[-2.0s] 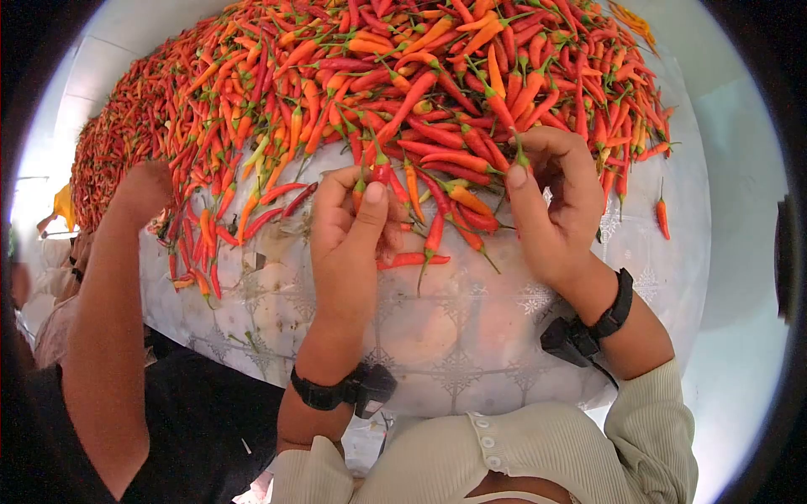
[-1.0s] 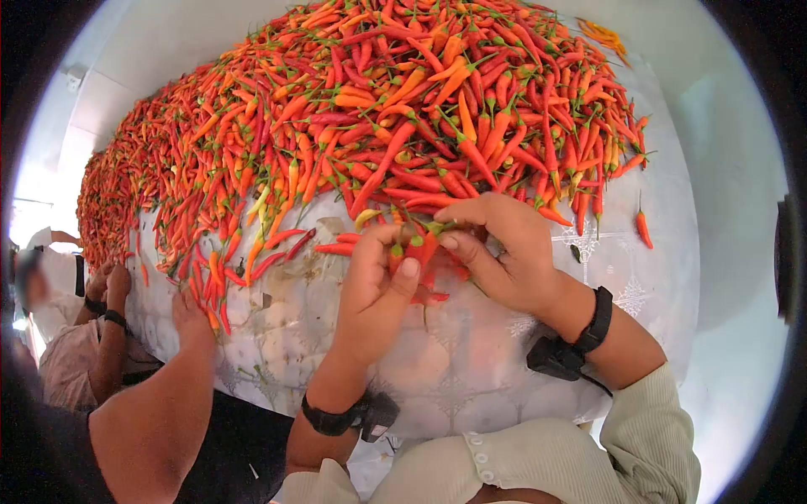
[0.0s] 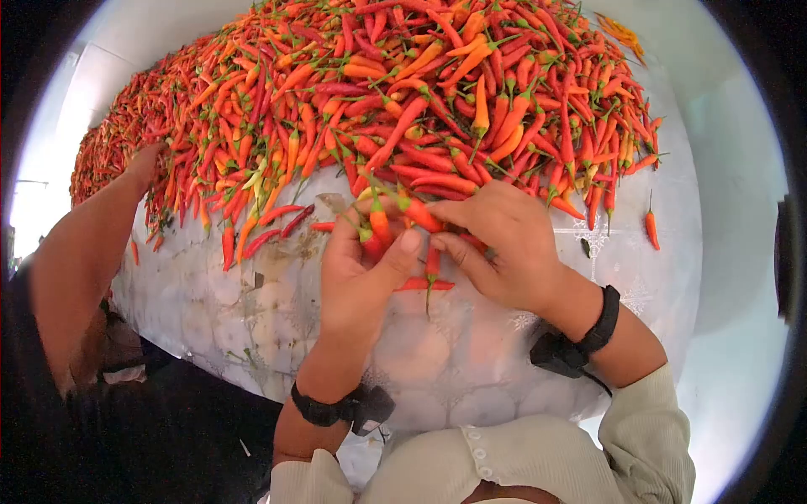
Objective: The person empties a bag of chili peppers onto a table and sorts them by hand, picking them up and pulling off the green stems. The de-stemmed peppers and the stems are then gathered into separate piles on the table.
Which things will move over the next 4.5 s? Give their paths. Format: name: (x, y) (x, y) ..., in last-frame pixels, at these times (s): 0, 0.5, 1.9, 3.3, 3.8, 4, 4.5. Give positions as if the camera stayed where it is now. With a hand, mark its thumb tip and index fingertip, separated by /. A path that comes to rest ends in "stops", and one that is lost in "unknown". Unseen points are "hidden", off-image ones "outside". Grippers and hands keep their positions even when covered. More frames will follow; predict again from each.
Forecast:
bunch of red and orange chili peppers: (376, 236) (380, 237) (387, 251) (385, 244) (377, 238) (374, 237) (396, 241)
yellow-orange chili pepper: (457, 220) (457, 220) hidden (444, 247) (458, 223) (451, 212) (419, 230)
orange-red chili pepper: (422, 215) (411, 245) hidden hidden hidden hidden hidden
left hand: (413, 232)/(396, 203) (390, 222)/(399, 221) (416, 251)/(413, 227) (423, 237)/(417, 216) (410, 231)/(401, 215) (412, 229)/(400, 215) (431, 247)/(417, 221)
right hand: (443, 243)/(441, 212) (466, 204)/(470, 179) (464, 221)/(475, 177) (453, 223)/(448, 206) (452, 231)/(462, 214) (458, 226)/(465, 212) (453, 226)/(454, 204)

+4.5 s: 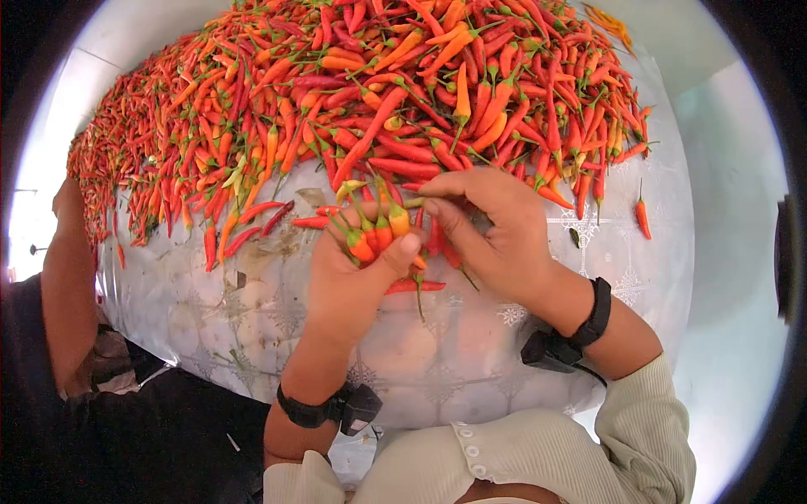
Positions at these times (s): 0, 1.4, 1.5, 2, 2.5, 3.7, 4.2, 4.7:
bunch of red and orange chili peppers: (376, 234) (354, 239) (349, 239) (364, 243) (357, 240) (344, 238) (325, 239) (355, 246)
short red chili pepper: hidden (396, 213) (395, 215) (404, 226) (424, 212) (649, 208) (644, 223) (644, 223)
yellow-orange chili pepper: (400, 223) (372, 220) (370, 220) (378, 228) (370, 222) (348, 222) (335, 218) (372, 231)
curved orange-red chili pepper: hidden hidden hidden hidden hidden (483, 221) (483, 221) (465, 215)
left hand: (412, 239)/(397, 213) (393, 228)/(384, 204) (390, 234)/(385, 211) (404, 235)/(393, 216) (388, 231)/(387, 215) (364, 218)/(368, 214) (354, 215)/(353, 207) (387, 225)/(390, 223)
right hand: (434, 217)/(435, 194) (426, 226)/(421, 203) (422, 235)/(420, 213) (414, 267)/(424, 230) (435, 240)/(439, 207) (649, 209)/(657, 198) (522, 189)/(523, 170) (483, 245)/(487, 229)

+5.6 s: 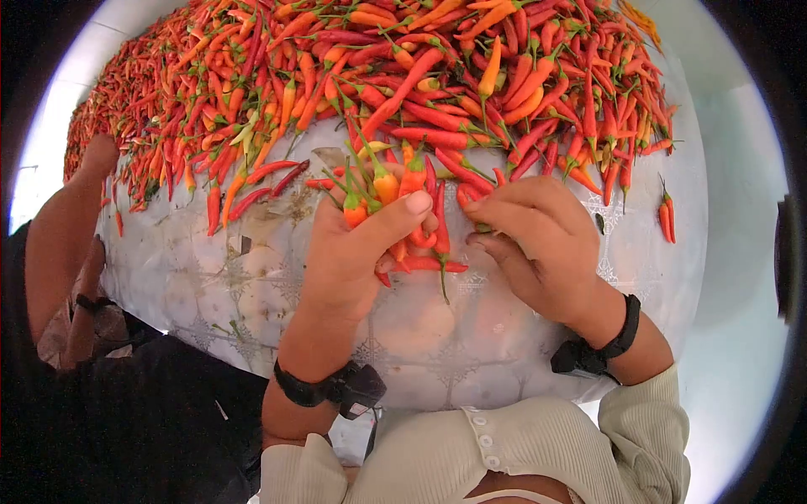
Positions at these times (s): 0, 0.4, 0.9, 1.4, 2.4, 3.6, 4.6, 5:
bunch of red and orange chili peppers: (382, 195) (405, 203) (388, 194) (398, 205) (425, 222) (371, 197) (395, 211) (394, 211)
yellow-orange chili pepper: (386, 188) (408, 195) (380, 183) (406, 184) (455, 189) hidden hidden hidden
curved orange-red chili pepper: (414, 184) (432, 194) hidden hidden hidden hidden hidden hidden
plump red chili pepper: (470, 199) (484, 224) (424, 187) (425, 190) hidden hidden hidden hidden
small orange chili pepper: (481, 221) (481, 221) (481, 221) (481, 221) (481, 221) (481, 221) (475, 214) (487, 188)
long red chili pepper: (464, 174) (464, 174) (464, 174) hidden hidden (482, 190) (430, 228) (430, 232)
left hand: (417, 192)/(410, 181) (438, 208)/(438, 198) (414, 204)/(421, 186) (390, 182)/(423, 153) (393, 169)/(464, 158) (383, 200)/(404, 156) (433, 225)/(424, 175) (421, 227)/(423, 178)
right hand: (484, 242)/(479, 206) (502, 211)/(497, 157) (489, 208)/(496, 178) (490, 208)/(499, 188) (495, 211)/(507, 185) (506, 201)/(505, 180) (485, 223)/(498, 208) (489, 209)/(499, 185)

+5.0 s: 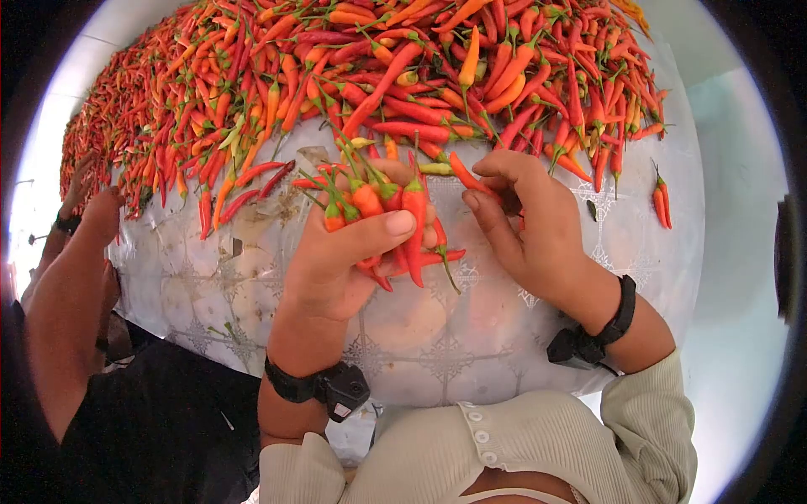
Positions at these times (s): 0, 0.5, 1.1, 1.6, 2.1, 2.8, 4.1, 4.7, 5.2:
bunch of red and orange chili peppers: (373, 204) (372, 198) (368, 201) (366, 201) (376, 202) (366, 197) (316, 182) (331, 199) (380, 197)
small orange chili pepper: (469, 178) (490, 159) (481, 180) (475, 199) (450, 202) (410, 190) hidden hidden hidden
tapered orange-red chili pepper: (438, 231) (438, 231) (438, 231) (438, 231) (438, 231) (438, 231) (438, 243) (451, 184) (445, 189)
left hand: (398, 218)/(403, 171) (384, 196)/(397, 159) (390, 193)/(394, 155) (384, 192)/(393, 160) (411, 213)/(403, 163) (409, 199)/(386, 157) (339, 174)/(323, 143) (316, 165)/(345, 151) (413, 207)/(403, 165)
right hand: (472, 199)/(481, 174) (496, 184)/(487, 149) (479, 198)/(477, 155) (488, 196)/(473, 167) (472, 248)/(457, 237) (467, 237)/(445, 217) (461, 238)/(442, 224) (490, 180)/(485, 177) (460, 236)/(463, 185)

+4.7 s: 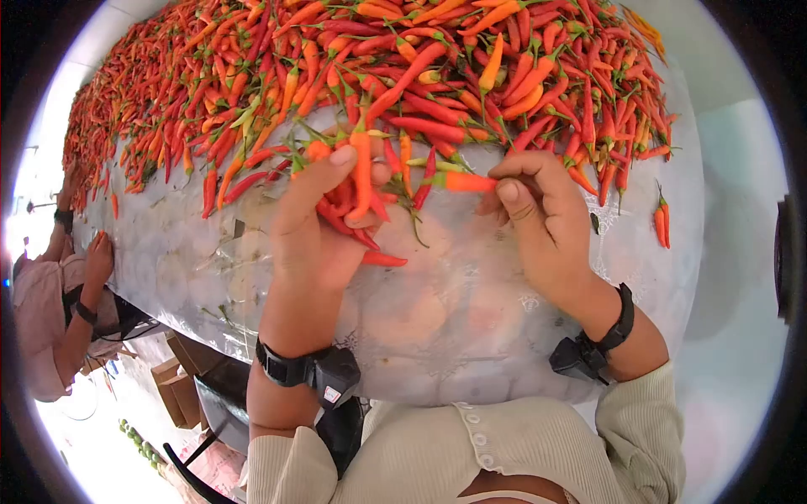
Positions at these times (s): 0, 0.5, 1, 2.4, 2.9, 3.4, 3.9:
bunch of red and orange chili peppers: (345, 186) (396, 189) (301, 187) (362, 185) (342, 191) (370, 180) (357, 191)
tapered orange-red chili pepper: (468, 183) (460, 186) (310, 170) hidden hidden hidden hidden
left hand: (334, 150)/(363, 141) (429, 202)/(420, 160) (280, 173)/(296, 119) (418, 192)/(378, 139) (390, 213)/(359, 145) (399, 194)/(371, 140) (396, 202)/(369, 139)
right hand: (503, 183)/(498, 180) (470, 235)/(477, 185) (476, 209)/(453, 171) (441, 200)/(424, 177) (453, 195)/(447, 168) (446, 184)/(460, 157) (446, 85)/(451, 66)

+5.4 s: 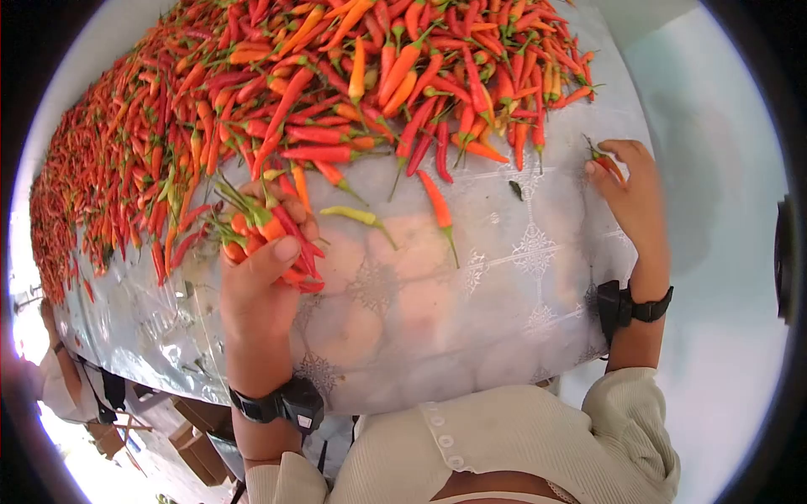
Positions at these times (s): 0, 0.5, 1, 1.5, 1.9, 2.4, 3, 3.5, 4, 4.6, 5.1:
bunch of red and orange chili peppers: (264, 236) (238, 238) (267, 233) (236, 236) (234, 235) (165, 255) (171, 330) (215, 328) (221, 314) (230, 307) (229, 301)
pale green chili pepper: (353, 215) (353, 215) (353, 215) (340, 222) (332, 179) (273, 200) (216, 226) (205, 279) (109, 233) (86, 265) (86, 265)
small curved yellow-green chili pepper: (272, 174) (272, 174) (272, 174) (272, 174) (272, 174) (272, 174) (267, 184) (275, 229) (149, 200) (160, 198) hidden
left hand: (282, 247)/(270, 184) (248, 243)/(246, 191) (308, 233)/(299, 209) (264, 230)/(254, 203) (253, 229)/(243, 203) (162, 238)/(159, 214) (178, 338)/(161, 318) (210, 341)/(195, 310) (223, 327)/(202, 276) (249, 307)/(214, 262) (243, 303)/(217, 267)
right hand: (595, 164)/(605, 146) (458, 224)/(438, 213) (300, 206)/(297, 182) (351, 226)/(350, 204) (343, 192)/(333, 175) (306, 194)/(293, 180) (276, 198)/(251, 179) (285, 245)/(261, 224) (172, 189)/(158, 186) (175, 186)/(164, 178) (177, 201)/(167, 200)

